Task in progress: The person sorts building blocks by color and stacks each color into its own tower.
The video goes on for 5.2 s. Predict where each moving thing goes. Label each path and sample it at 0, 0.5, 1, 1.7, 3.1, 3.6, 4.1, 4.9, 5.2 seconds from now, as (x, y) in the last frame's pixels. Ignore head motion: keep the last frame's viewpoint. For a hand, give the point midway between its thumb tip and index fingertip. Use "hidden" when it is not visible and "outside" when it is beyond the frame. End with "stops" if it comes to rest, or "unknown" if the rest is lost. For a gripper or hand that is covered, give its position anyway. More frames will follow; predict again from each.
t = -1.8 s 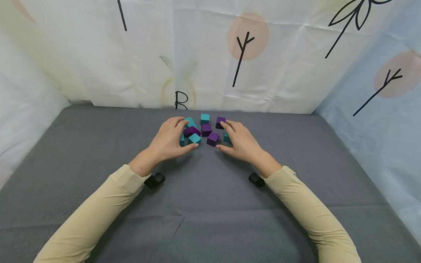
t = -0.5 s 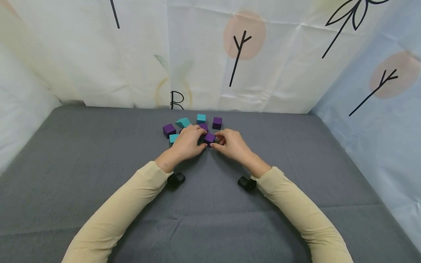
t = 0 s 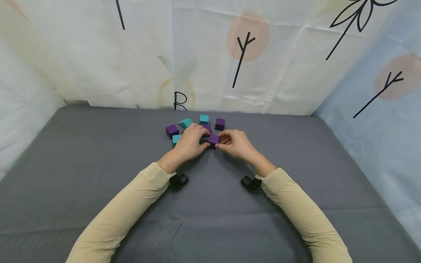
purple cube: (214, 140) (213, 141) (207, 143) (193, 147) (167, 159) stops
left hand: (209, 140) (209, 141) (203, 143) (190, 148) (163, 160) stops
right hand: (215, 142) (215, 142) (209, 144) (194, 147) (168, 161) (167, 161) (169, 158) (197, 148) (199, 143)

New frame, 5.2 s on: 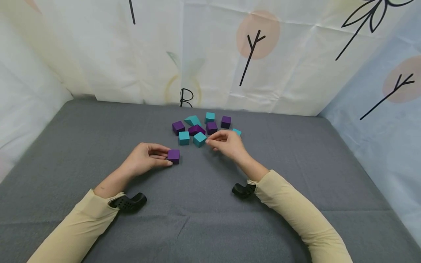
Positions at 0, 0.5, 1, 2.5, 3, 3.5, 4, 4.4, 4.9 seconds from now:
purple cube: (212, 128) (212, 128) (211, 126) (215, 128) (213, 134) (207, 142) (197, 149) (191, 153) (186, 155)
right hand: (206, 141) (210, 129) (210, 125) (213, 126) (212, 133) (207, 141) (197, 150) (190, 153) (187, 156)

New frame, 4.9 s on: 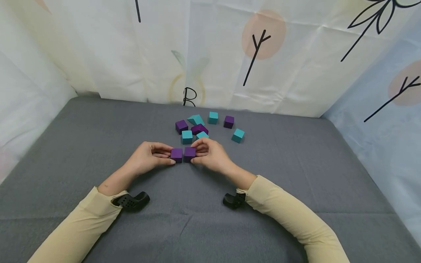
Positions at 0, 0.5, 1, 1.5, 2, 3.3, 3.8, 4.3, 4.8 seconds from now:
right hand: (190, 155) (188, 155) (188, 155) (187, 150) (188, 136) (178, 122) (180, 124) (186, 117) (188, 124)

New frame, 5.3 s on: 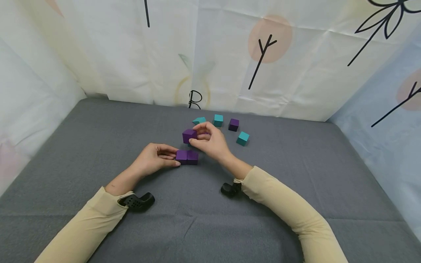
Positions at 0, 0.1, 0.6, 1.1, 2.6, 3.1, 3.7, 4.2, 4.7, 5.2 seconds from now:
purple cube: (189, 136) (189, 137) (185, 145) (183, 149) stops
right hand: (190, 135) (189, 136) (184, 143) (182, 148) (182, 151) (181, 151) (190, 149) (204, 145) (216, 135) (226, 123)

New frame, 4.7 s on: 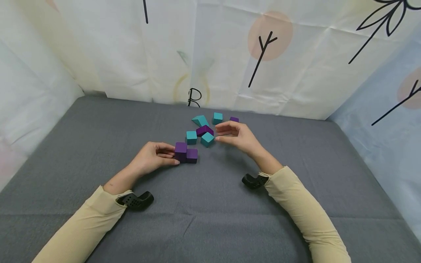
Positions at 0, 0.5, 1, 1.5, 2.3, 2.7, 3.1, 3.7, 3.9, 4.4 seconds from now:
purple cube: (234, 120) (234, 120) (234, 120) (234, 120) (233, 122) (233, 121) (233, 116) (226, 118) (222, 121) (215, 130)
right hand: (215, 133) (226, 121) (234, 118) (234, 119) (234, 122) (234, 122) (234, 118) (225, 119) (222, 123) (215, 131)

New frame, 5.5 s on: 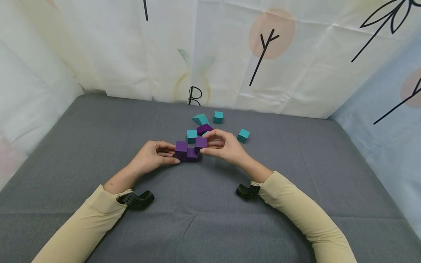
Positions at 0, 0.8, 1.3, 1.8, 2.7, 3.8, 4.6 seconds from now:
purple cube: (201, 144) (195, 148) stops
right hand: (201, 146) (195, 149) (194, 150) (194, 150) (199, 146) (205, 125) (205, 128)

